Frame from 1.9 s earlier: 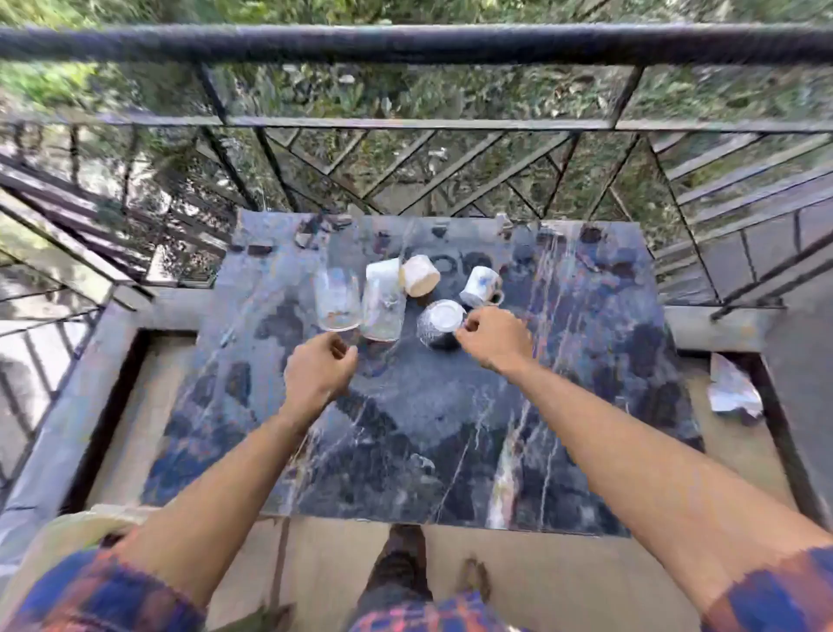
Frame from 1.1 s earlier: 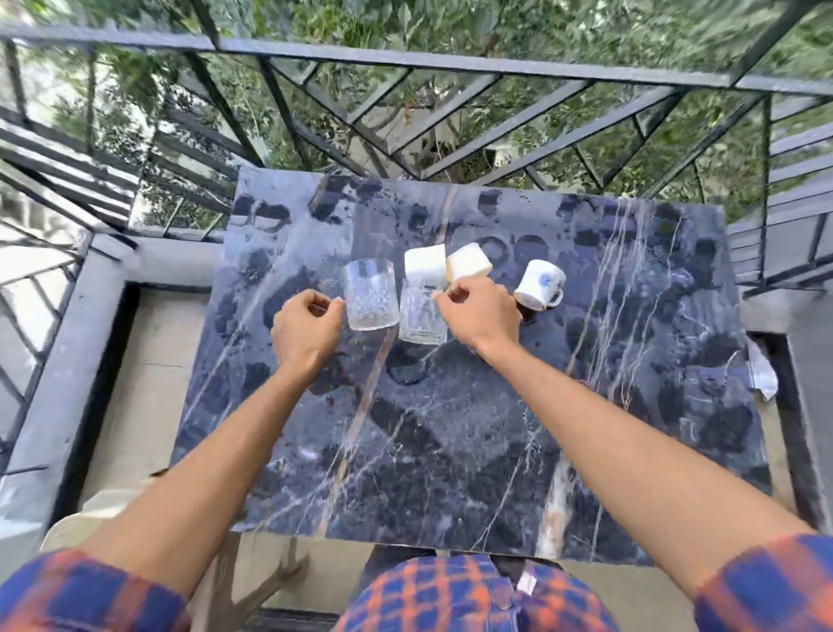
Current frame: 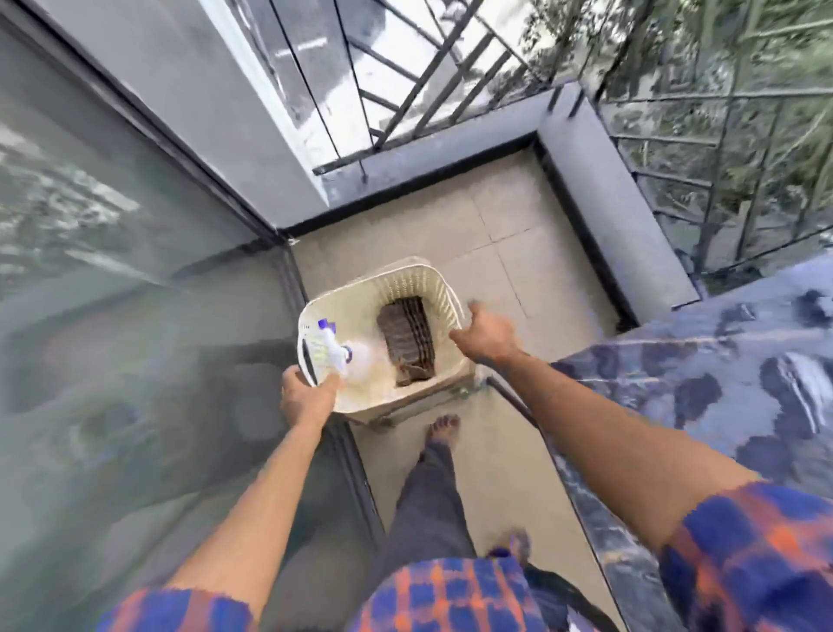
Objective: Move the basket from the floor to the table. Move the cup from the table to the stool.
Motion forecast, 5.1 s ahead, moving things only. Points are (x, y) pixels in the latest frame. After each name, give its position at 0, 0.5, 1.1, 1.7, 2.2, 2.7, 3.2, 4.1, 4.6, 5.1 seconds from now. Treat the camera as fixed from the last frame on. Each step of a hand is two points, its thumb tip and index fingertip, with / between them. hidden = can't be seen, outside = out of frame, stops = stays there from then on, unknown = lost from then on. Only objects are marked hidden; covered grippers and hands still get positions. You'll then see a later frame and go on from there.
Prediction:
cream plastic basket: (383, 339) (374, 333) (508, 290) (690, 488) (692, 494) (674, 495) stops
white spray bottle with blue nozzle: (344, 354) (334, 347) (465, 311) (695, 479) (698, 470) (703, 463) stops
brown checked cloth: (407, 339) (400, 331) (569, 353) (696, 547) (689, 536) stops
clear textured drinking glass: outside outside outside outside outside outside outside outside (719, 246) (323, 321)
clear drinking glass: outside outside outside outside outside outside outside outside outside (408, 307)
left hand: (337, 379)/(312, 373) (304, 372)/(311, 346) (413, 314)/(425, 300) (621, 415)/(646, 426) (665, 401)/(696, 371) outside outside outside (715, 258)/(644, 102) (359, 350)/(311, 299)
right hand: (455, 330)/(463, 311) (452, 313)/(445, 305) (695, 402)/(701, 413) outside outside outside outside outside outside (375, 334)/(421, 264)

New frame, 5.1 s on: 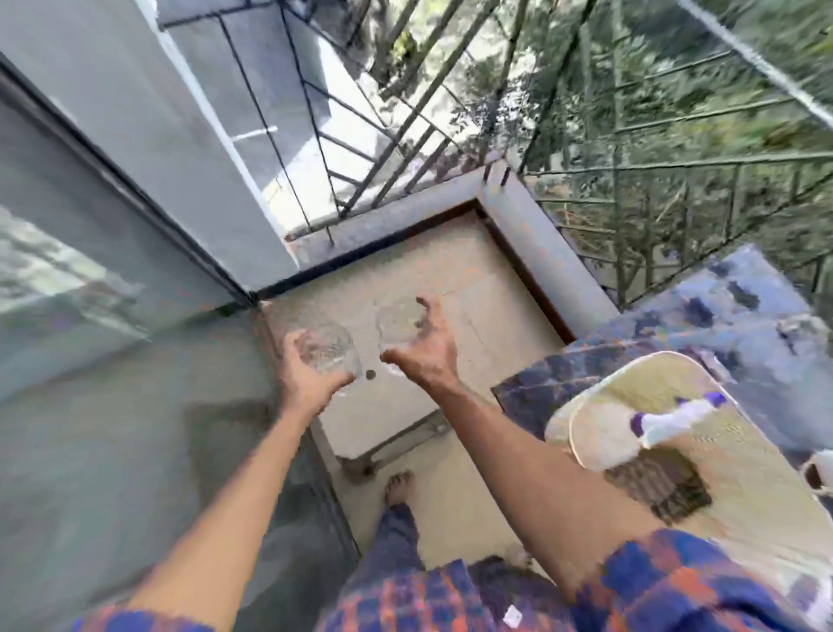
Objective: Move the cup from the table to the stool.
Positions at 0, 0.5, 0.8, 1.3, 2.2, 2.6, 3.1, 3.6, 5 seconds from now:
clear textured drinking glass: (328, 354) (354, 411) stops
clear drinking glass: (402, 334) (403, 385) stops
plain white mug: (820, 473) (820, 473) (820, 473) (820, 473) (824, 473) (790, 465) (829, 441) outside (347, 345)
white mug with blue flower: hidden hidden hidden hidden hidden outside outside outside (380, 333)
left hand: (359, 379)/(312, 339) (373, 425)/(338, 395) (375, 430)/(334, 394) (387, 317)/(383, 318) outside (813, 489)/outside outside outside (364, 352)/(342, 331)
right hand: (376, 359)/(407, 300) (390, 398)/(411, 370) (408, 411)/(414, 368) (423, 325)/(429, 315) outside outside outside outside (375, 340)/(375, 324)

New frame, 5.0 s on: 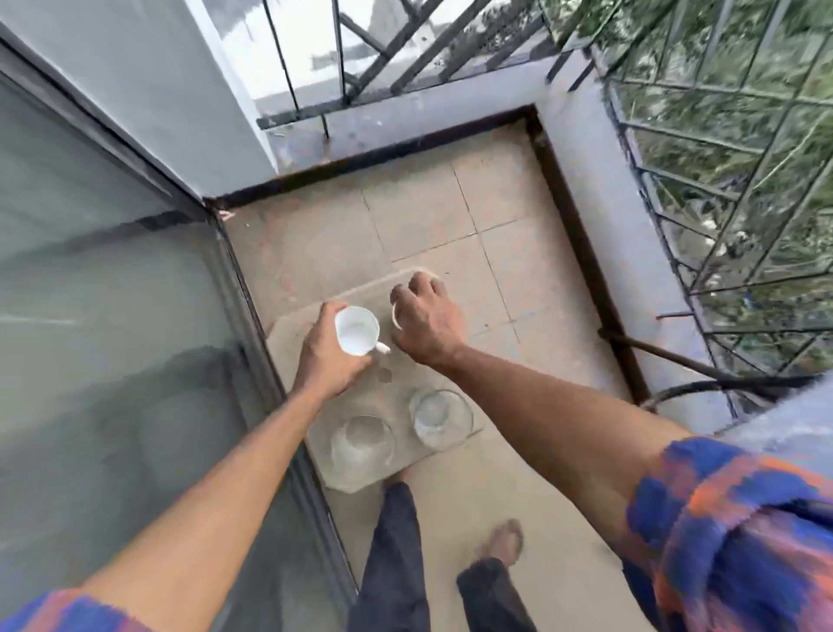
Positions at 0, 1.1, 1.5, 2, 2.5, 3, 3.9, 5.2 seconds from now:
small cream cup: outside outside outside outside outside outside outside (320, 378)
black and white patterned bowl: outside outside outside outside outside outside outside (445, 337)
left hand: (384, 352)/(351, 311) (375, 344)/(357, 303) (358, 362)/(341, 299) (508, 154)/(534, 145) outside outside outside (338, 403)/(300, 337)
right hand: (399, 326)/(400, 301) (379, 333)/(393, 290) (400, 342)/(385, 276) (639, 227)/(624, 172) outside outside outside (438, 372)/(466, 317)

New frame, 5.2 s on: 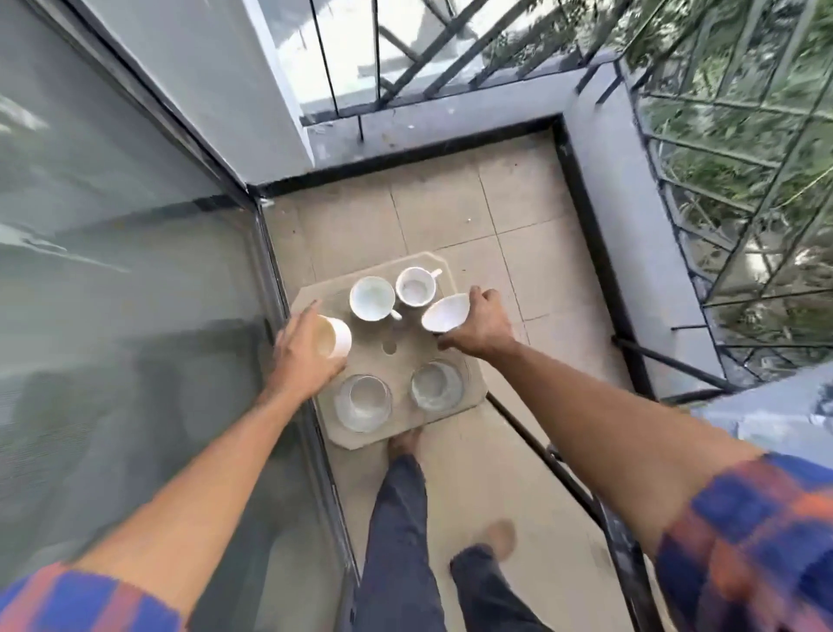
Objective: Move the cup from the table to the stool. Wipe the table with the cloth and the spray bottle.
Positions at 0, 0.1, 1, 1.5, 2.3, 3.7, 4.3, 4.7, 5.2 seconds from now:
black and white patterned bowl: (446, 315) (444, 317) (428, 330) (440, 324) (440, 324) (440, 324) (440, 324) (440, 324) hidden
left hand: (345, 363)/(318, 303) (346, 362)/(329, 301) (340, 380)/(333, 299) (298, 357)/(313, 318) outside outside outside outside unknown
right hand: (436, 345)/(468, 299) (436, 352)/(460, 296) (428, 364)/(431, 296) (476, 344)/(431, 286) outside outside outside outside outside

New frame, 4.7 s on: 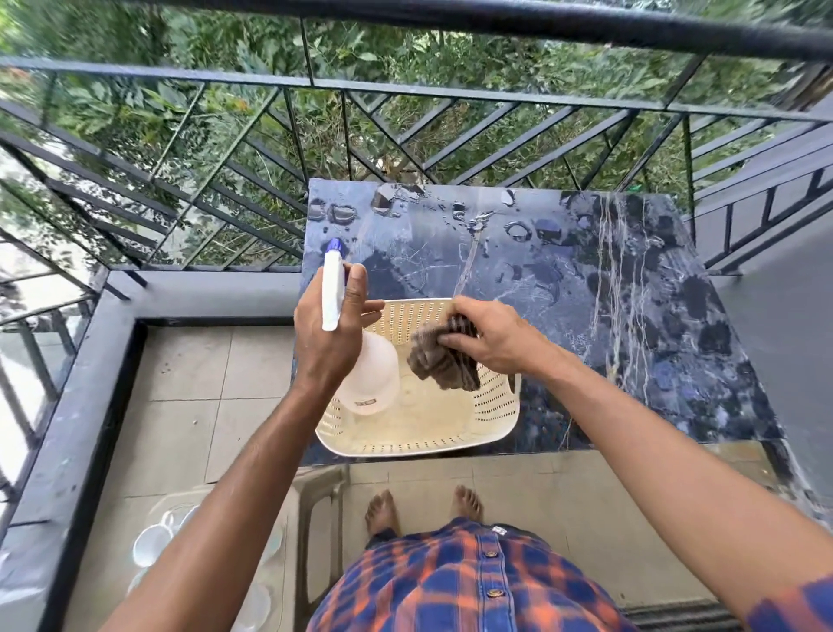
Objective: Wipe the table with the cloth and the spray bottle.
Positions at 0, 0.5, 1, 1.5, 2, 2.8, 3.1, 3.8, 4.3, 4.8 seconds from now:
white spray bottle with blue nozzle: (357, 345) (473, 291) (694, 329) (714, 296) (657, 213) (639, 212) (628, 209) (590, 226) (570, 227) (557, 232)
brown checked cloth: (442, 352) (585, 262) (753, 300) (772, 268) (683, 214) (666, 198) (640, 182) (568, 188) (546, 178) (548, 180)
left hand: (358, 269)/(362, 278) (468, 192)/(470, 219) (664, 247)/(660, 271) (692, 227)/(687, 255) (643, 159)/(641, 183) (622, 162)/(620, 184) (614, 157)/(606, 176) (577, 181)/(582, 191) (554, 179)/(558, 192) (538, 181)/(542, 195)
right hand: (442, 337)/(450, 324) (569, 258)/(551, 245) (707, 298)/(693, 294) (735, 271)/(736, 259) (647, 227)/(648, 219) (634, 217)/(636, 206) (600, 198)/(605, 189) (538, 213)/(536, 196) (520, 197)/(519, 184) (519, 197)/(521, 188)

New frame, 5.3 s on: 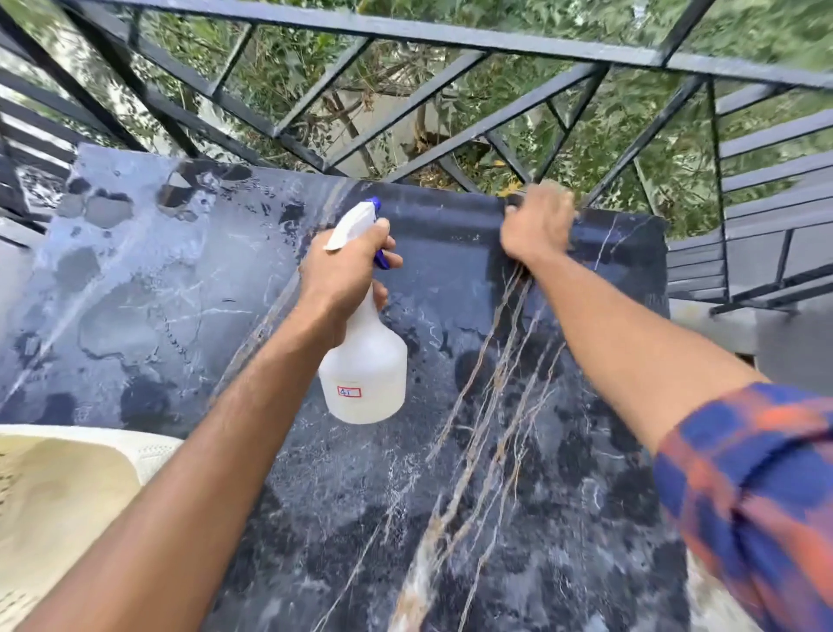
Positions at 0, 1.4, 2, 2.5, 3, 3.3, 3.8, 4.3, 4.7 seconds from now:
white spray bottle with blue nozzle: (362, 336) (481, 363) (488, 378) (506, 427) (444, 489) (379, 465) (292, 419) (246, 401) (211, 395)
brown checked cloth: (536, 206) (638, 289) (576, 345) (563, 371) (547, 361) (643, 376) (485, 358) (369, 353) (344, 252)
left hand: (383, 224)/(390, 248) (527, 263)/(528, 288) (535, 274)/(538, 297) (553, 312)/(559, 338) (481, 356)/(491, 381) (404, 338)/(416, 361) (311, 300)/(321, 315) (262, 277)/(276, 297) (222, 272)/(235, 294)
right hand: (510, 214)/(528, 203) (618, 300)/(635, 272) (559, 358)/(574, 320) (544, 393)/(554, 352) (525, 381)/(530, 342) (623, 382)/(654, 365) (461, 382)/(481, 346) (352, 385)/(366, 339) (328, 275)/(336, 234)

